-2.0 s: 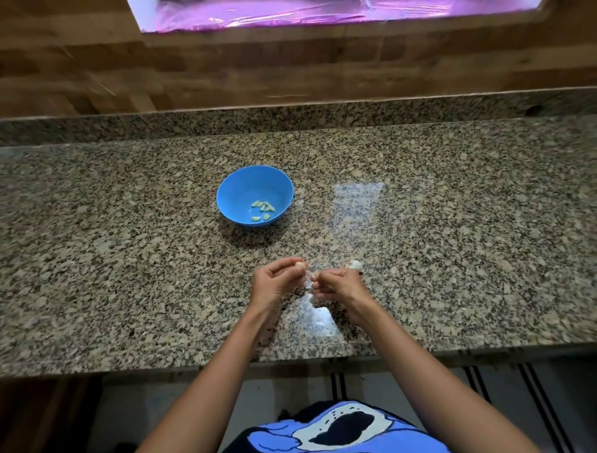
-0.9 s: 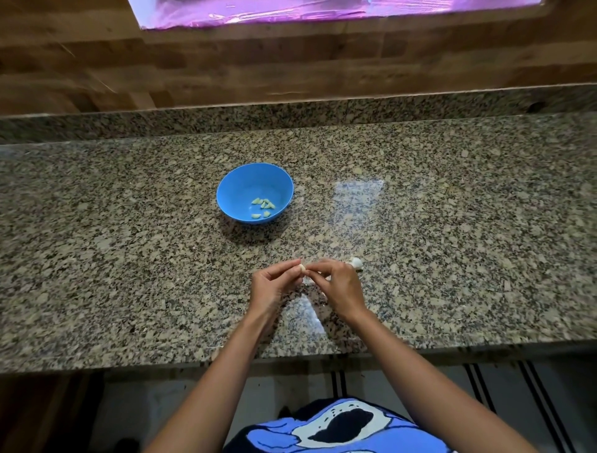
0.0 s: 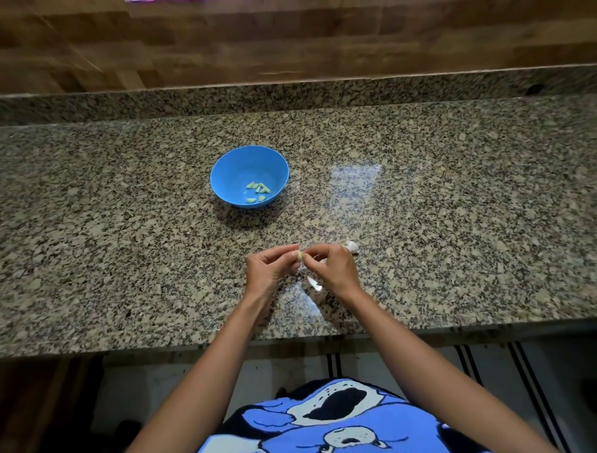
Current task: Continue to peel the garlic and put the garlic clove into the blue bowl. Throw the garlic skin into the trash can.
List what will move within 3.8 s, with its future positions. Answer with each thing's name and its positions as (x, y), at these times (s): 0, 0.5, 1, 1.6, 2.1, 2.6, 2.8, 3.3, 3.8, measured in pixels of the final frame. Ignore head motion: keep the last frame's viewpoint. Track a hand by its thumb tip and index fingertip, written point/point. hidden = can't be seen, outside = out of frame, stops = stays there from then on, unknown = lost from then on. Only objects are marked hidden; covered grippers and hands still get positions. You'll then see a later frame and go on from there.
garlic clove: (300, 255) (299, 252) (274, 246) (254, 255) (254, 255) hidden hidden hidden hidden
papery garlic skin: hidden (304, 256) (310, 256) (335, 269) (234, 287) outside outside outside outside
left hand: (298, 257)/(298, 248) (294, 254)/(295, 243) (277, 251)/(271, 236) (299, 285)/(309, 260) (212, 305)/(211, 297) outside outside outside outside
right hand: (298, 253)/(300, 252) (305, 253)/(298, 257) (313, 254)/(309, 261) (337, 262)/(331, 269) (232, 288)/(228, 290) outside outside outside outside

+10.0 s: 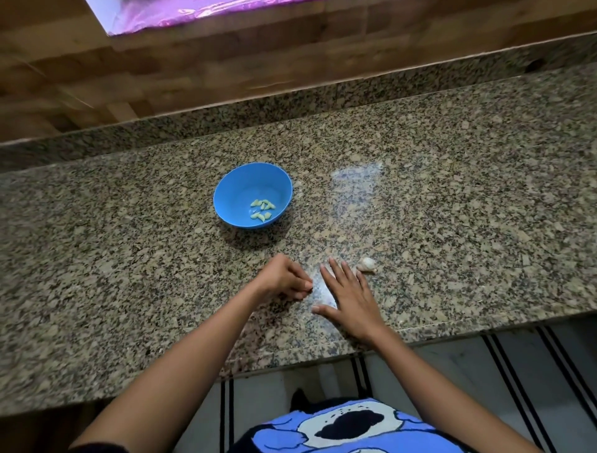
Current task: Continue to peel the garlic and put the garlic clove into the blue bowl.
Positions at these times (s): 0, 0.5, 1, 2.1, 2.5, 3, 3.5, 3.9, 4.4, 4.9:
garlic clove: hidden hidden (304, 280) (309, 271) (305, 260) (304, 269) (305, 262) (301, 263) (305, 262) (307, 262)
left hand: (307, 287)/(308, 286) (309, 279)/(307, 281) (308, 271)/(311, 276) (306, 271)/(312, 265) (304, 263)/(308, 255) (302, 274)/(303, 263) (303, 267)/(303, 257) (300, 264)/(301, 258) (302, 265)/(301, 259) (307, 265)/(306, 257)
right hand: (309, 308)/(321, 261) (310, 305)/(322, 261) (307, 275)/(305, 267) (314, 272)/(310, 274) (317, 273)/(312, 278) (311, 271)/(311, 275) (308, 267)/(310, 260) (303, 264)/(303, 259) stops

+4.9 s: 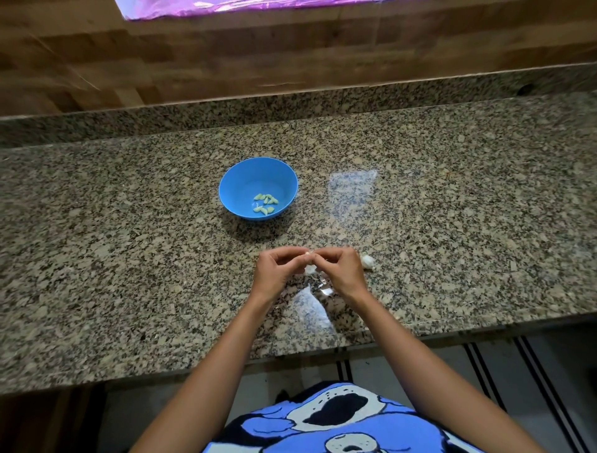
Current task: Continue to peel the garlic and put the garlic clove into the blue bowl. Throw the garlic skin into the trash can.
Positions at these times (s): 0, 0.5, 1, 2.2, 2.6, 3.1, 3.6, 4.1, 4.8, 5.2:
garlic clove: (310, 255) (309, 256) (307, 256) (279, 265) (277, 267) (277, 267) (277, 267) hidden hidden hidden
papery garlic skin: hidden hidden (310, 266) (326, 263) (375, 276) (342, 294) (222, 311) outside outside outside
left hand: (310, 258)/(309, 251) (309, 260)/(309, 251) (306, 257)/(305, 249) (278, 264)/(277, 255) (332, 245)/(330, 225) (307, 319)/(315, 307) (190, 348)/(186, 342) outside outside outside
right hand: (306, 255)/(305, 256) (305, 257)/(306, 261) (308, 255)/(303, 260) (327, 266)/(322, 259) (376, 274)/(371, 271) (348, 293)/(343, 294) (221, 312)/(217, 325) outside outside outside

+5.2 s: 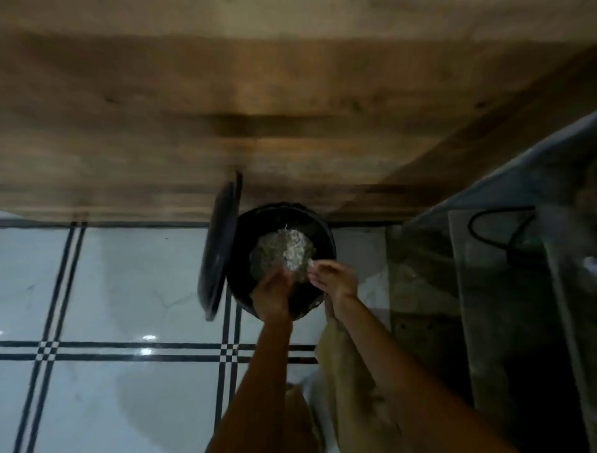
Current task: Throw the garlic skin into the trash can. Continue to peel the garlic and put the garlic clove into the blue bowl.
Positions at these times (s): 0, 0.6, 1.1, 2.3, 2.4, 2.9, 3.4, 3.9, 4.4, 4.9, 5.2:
left hand: (288, 273)/(290, 265) (282, 262)/(280, 258) (271, 259)/(271, 255) unknown
right hand: (319, 272)/(309, 272) (302, 265)/(303, 256) (292, 264)/(301, 260) unknown

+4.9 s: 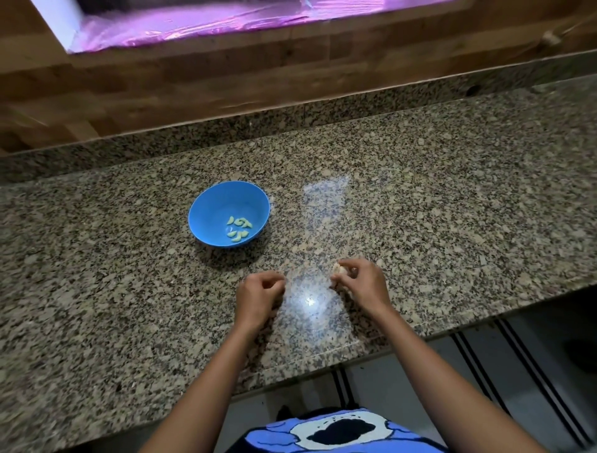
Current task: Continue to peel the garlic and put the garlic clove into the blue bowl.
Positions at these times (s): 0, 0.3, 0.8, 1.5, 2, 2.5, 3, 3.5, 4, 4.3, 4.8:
garlic clove: hidden hidden hidden (303, 279) (296, 281) (299, 283) (285, 275) (291, 274) (289, 270) (291, 270) (292, 280)
left hand: (282, 281)/(283, 276) (285, 285)/(284, 286) (294, 299)/(292, 300) (298, 276)/(301, 280) (294, 279)/(301, 277) (297, 284)/(298, 274) (287, 278)/(286, 273) (289, 278)/(289, 270) (288, 274)/(287, 266) (288, 272)/(292, 265) (292, 278)/(294, 272)
right hand: (332, 276)/(338, 262) (331, 285)/(341, 253) (298, 318)/(305, 275) (300, 285)/(297, 274) (300, 279)/(297, 279) (302, 280)/(298, 287) (297, 279)/(296, 283) (291, 277)/(291, 270) (290, 270)/(289, 266) (295, 269)/(291, 263) (292, 284)/(286, 286)

